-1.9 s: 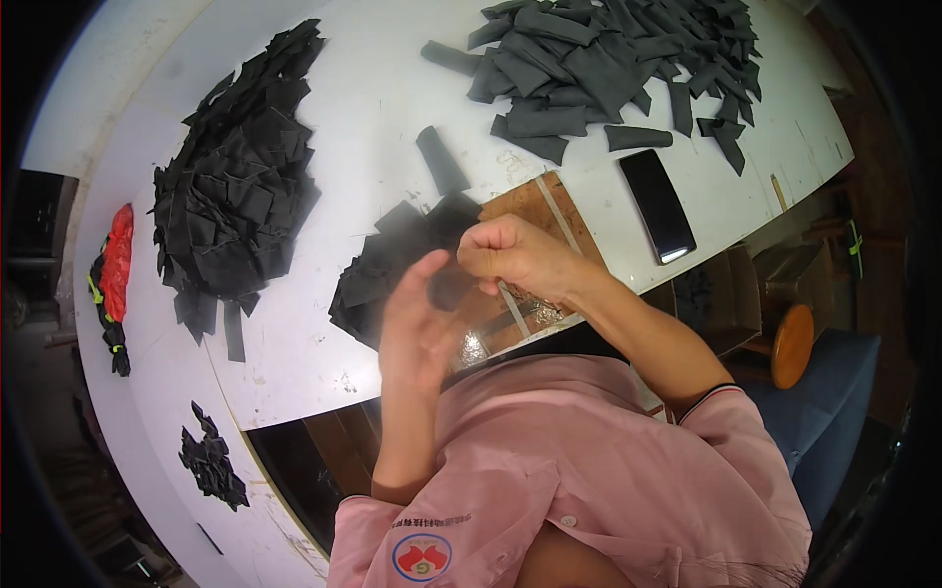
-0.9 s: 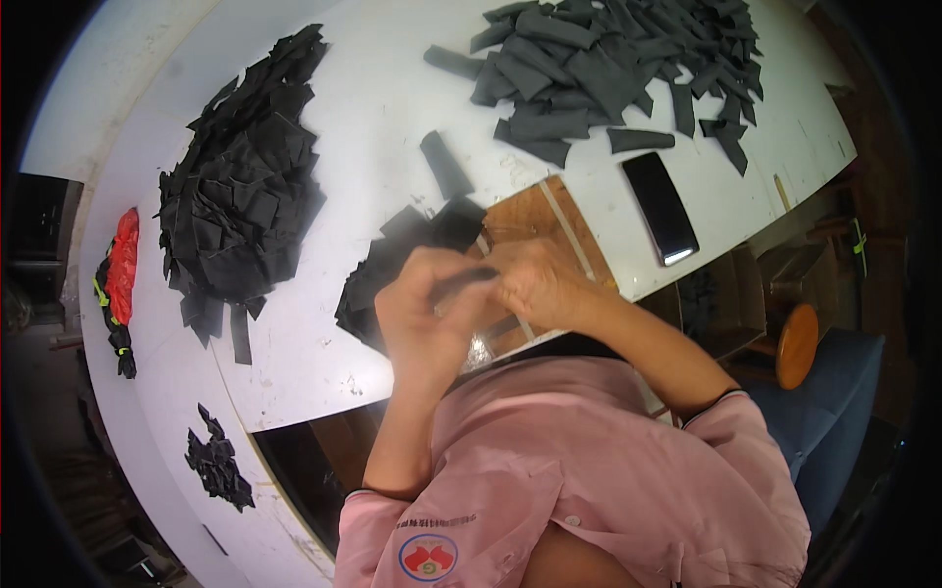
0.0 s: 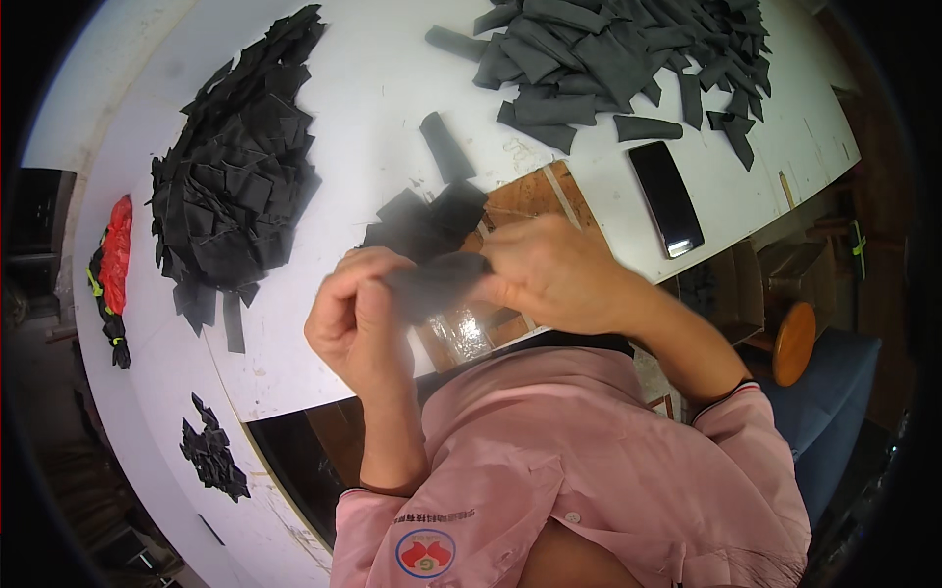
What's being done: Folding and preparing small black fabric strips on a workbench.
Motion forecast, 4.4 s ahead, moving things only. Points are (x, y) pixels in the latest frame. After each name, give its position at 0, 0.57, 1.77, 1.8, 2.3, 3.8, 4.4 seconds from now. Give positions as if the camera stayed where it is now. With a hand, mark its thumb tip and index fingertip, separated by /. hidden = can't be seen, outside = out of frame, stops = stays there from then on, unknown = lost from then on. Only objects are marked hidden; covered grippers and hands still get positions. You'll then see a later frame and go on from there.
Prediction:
black fabric sleeve: hidden hidden (521, 365) (511, 366) (459, 296) (469, 354) (449, 277)
left hand: (388, 283)/(390, 265) (431, 228)/(430, 216) (472, 354)/(474, 341) (474, 356)/(473, 344) (458, 317)/(448, 312) (453, 333)/(442, 321) (413, 270)/(440, 228)
right hand: (467, 294)/(502, 280) (525, 246)/(536, 257) (506, 349)/(508, 334) (502, 342)/(506, 325) (485, 311)/(485, 303) (474, 324)/(483, 319) (459, 245)/(473, 267)

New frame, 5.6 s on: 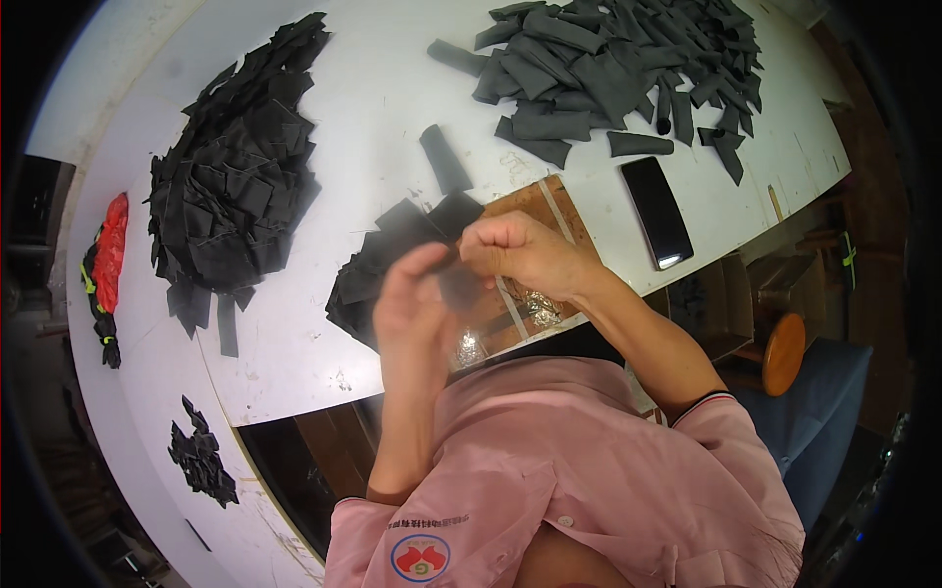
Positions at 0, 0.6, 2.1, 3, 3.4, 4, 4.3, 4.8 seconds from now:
black fabric sleeve: (461, 284) (451, 282) (413, 290) hidden hidden hidden hidden hidden
black fabric sleeve: hidden hidden hidden (455, 212) (382, 244) (514, 355) (525, 368) (477, 319)
left hand: (440, 286)/(428, 243) (448, 290)/(443, 275) (365, 300)/(376, 289) (439, 212)/(426, 197) (372, 262)/(359, 249) (432, 342)/(461, 308) (484, 350)/(490, 336) (458, 311)/(454, 306)
right hand: (461, 256)/(474, 272) (476, 294)/(499, 277) (470, 300)/(491, 280) (520, 173)/(518, 197) (506, 342)/(518, 319) (516, 345)/(524, 341) (519, 357)/(530, 344) (484, 312)/(482, 295)

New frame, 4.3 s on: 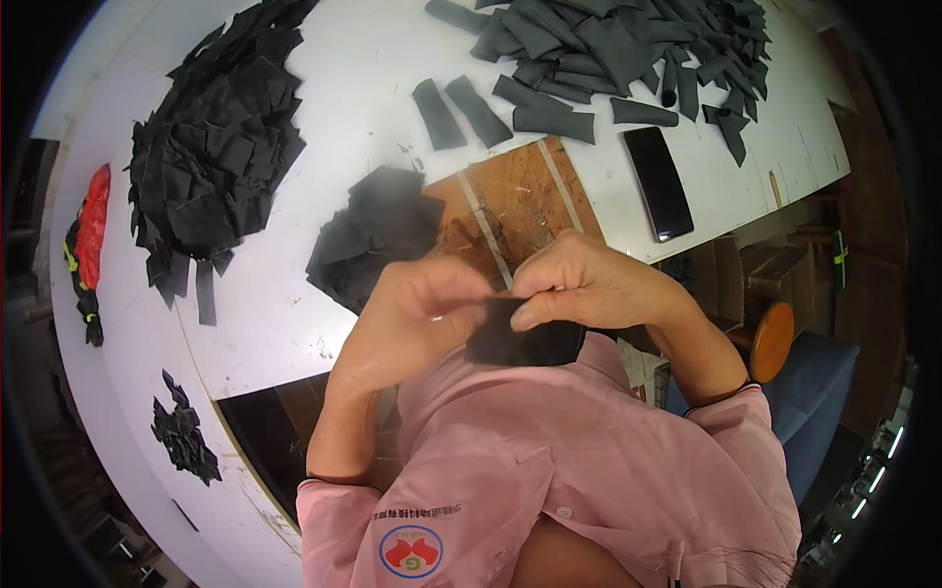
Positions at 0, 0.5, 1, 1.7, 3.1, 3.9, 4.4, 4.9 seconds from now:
black fabric sleeve: (523, 335) (471, 279) (453, 279) (465, 294) (456, 250) (497, 242) (433, 238) (517, 95)
left hand: (478, 314)/(486, 298) (451, 271)/(447, 265) (448, 281)/(442, 259) (466, 318)/(447, 266) (441, 246)/(433, 209) (507, 247)/(489, 221) (365, 245)/(383, 234) (402, 223)/(398, 206)
right hand: (517, 323)/(529, 310) (479, 272)/(478, 253) (464, 268)/(458, 283) (478, 297)/(485, 295) (455, 223)/(472, 238) (478, 258)/(490, 239) (472, 260)/(496, 243) (483, 145)/(492, 185)

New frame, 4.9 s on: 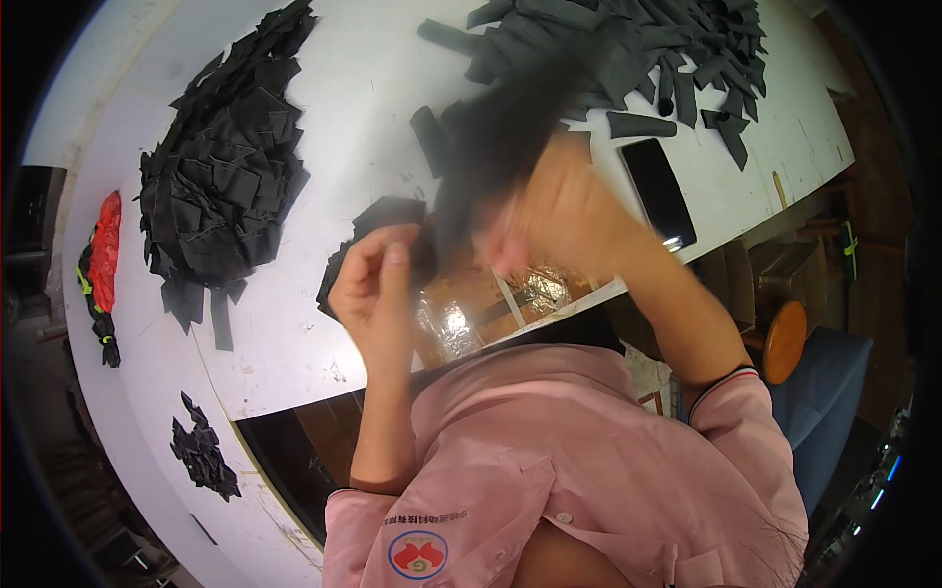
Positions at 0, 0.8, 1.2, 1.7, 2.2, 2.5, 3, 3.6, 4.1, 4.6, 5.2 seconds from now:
black fabric sleeve: (417, 253) (458, 315) (454, 299) (457, 300) (476, 329) (458, 304) (441, 273) (459, 268) (462, 263) (470, 266) (496, 270)
left hand: (406, 255)/(402, 237) (450, 314)/(443, 311) (435, 308)/(423, 293) (430, 321)/(419, 289) (464, 336)/(441, 317) (414, 311)/(401, 269) (405, 260)/(436, 214) (440, 279)/(437, 249) (481, 282)/(471, 256) (476, 279)/(459, 251) (490, 281)/(476, 255)
right hand: (474, 187)/(489, 219) (456, 329)/(468, 302) (477, 305)/(468, 291) (465, 311)/(468, 323) (482, 322)/(497, 311) (455, 278)/(471, 277) (447, 234)/(471, 265) (462, 246)/(487, 244) (475, 288)/(492, 272) (479, 276)/(484, 257) (478, 277)/(485, 265)

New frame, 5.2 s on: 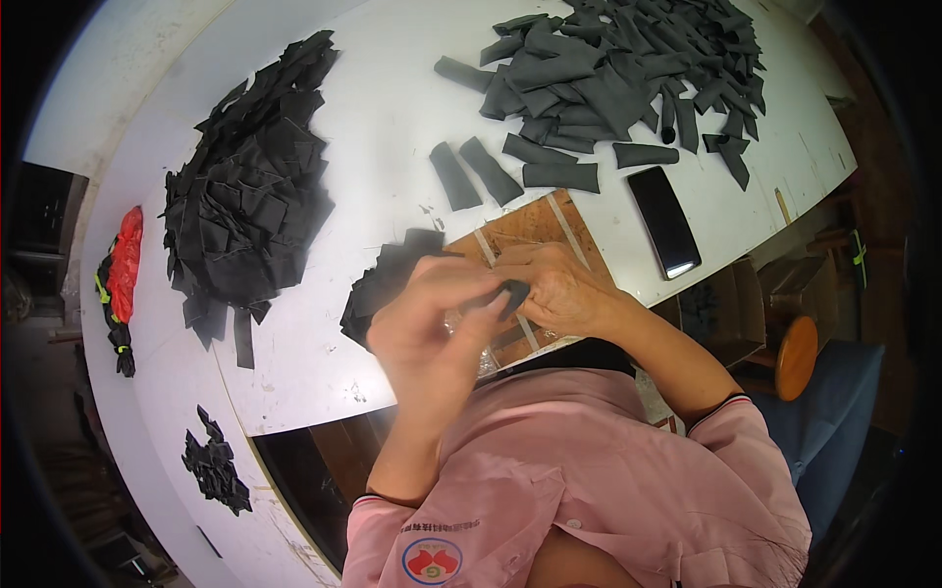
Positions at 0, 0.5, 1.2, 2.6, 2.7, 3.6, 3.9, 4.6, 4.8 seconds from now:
black fabric sleeve: (509, 297) (434, 298) hidden (605, 167) stops
black fabric sleeve: hidden hidden (419, 261) (494, 322) (492, 312) (470, 342) (467, 326) (487, 338) (472, 332)
left hand: (503, 304)/(491, 281) (388, 314)/(401, 292) (409, 258)/(404, 245) (471, 337)/(470, 337) (477, 340)/(474, 340) (467, 359)/(457, 327) (457, 340)/(447, 318) (479, 345)/(468, 333) (429, 320)/(432, 291)
right hand: (493, 303)/(499, 291) (482, 307)/(507, 290) (538, 171)/(533, 186) (517, 347)/(508, 332) (491, 359)/(498, 337) (489, 342)/(482, 336) (484, 339)/(487, 348) (489, 329)/(499, 322) (473, 295)/(488, 291)

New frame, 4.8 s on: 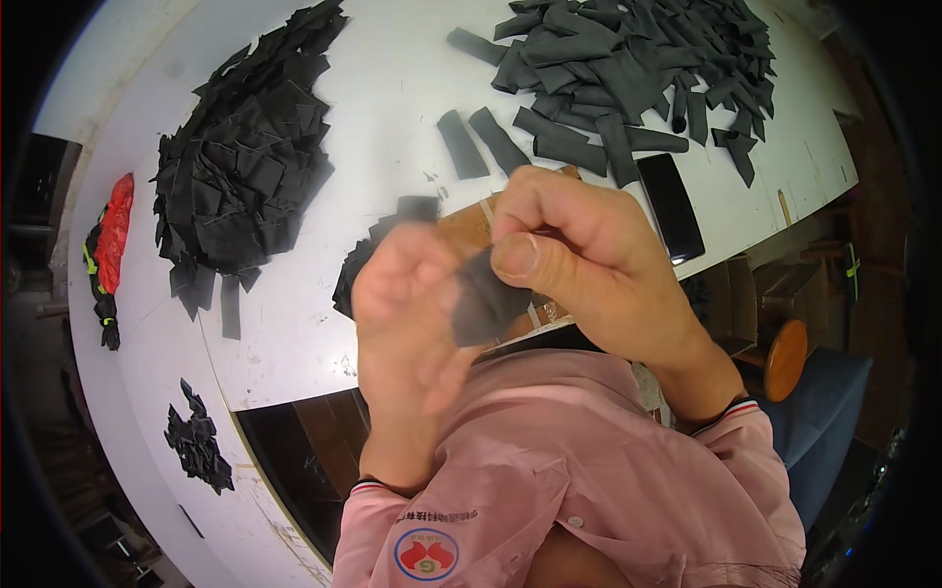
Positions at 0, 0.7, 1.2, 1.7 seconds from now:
black fabric sleeve: (486, 297) (475, 273) (444, 263) (507, 259)
left hand: (437, 282)/(442, 250) (464, 280)/(457, 232) (437, 282)/(434, 259) (517, 275)/(504, 253)
right hand: (490, 254)/(503, 254) (481, 244)/(491, 261) (486, 287)/(506, 260) (500, 285)/(514, 271)

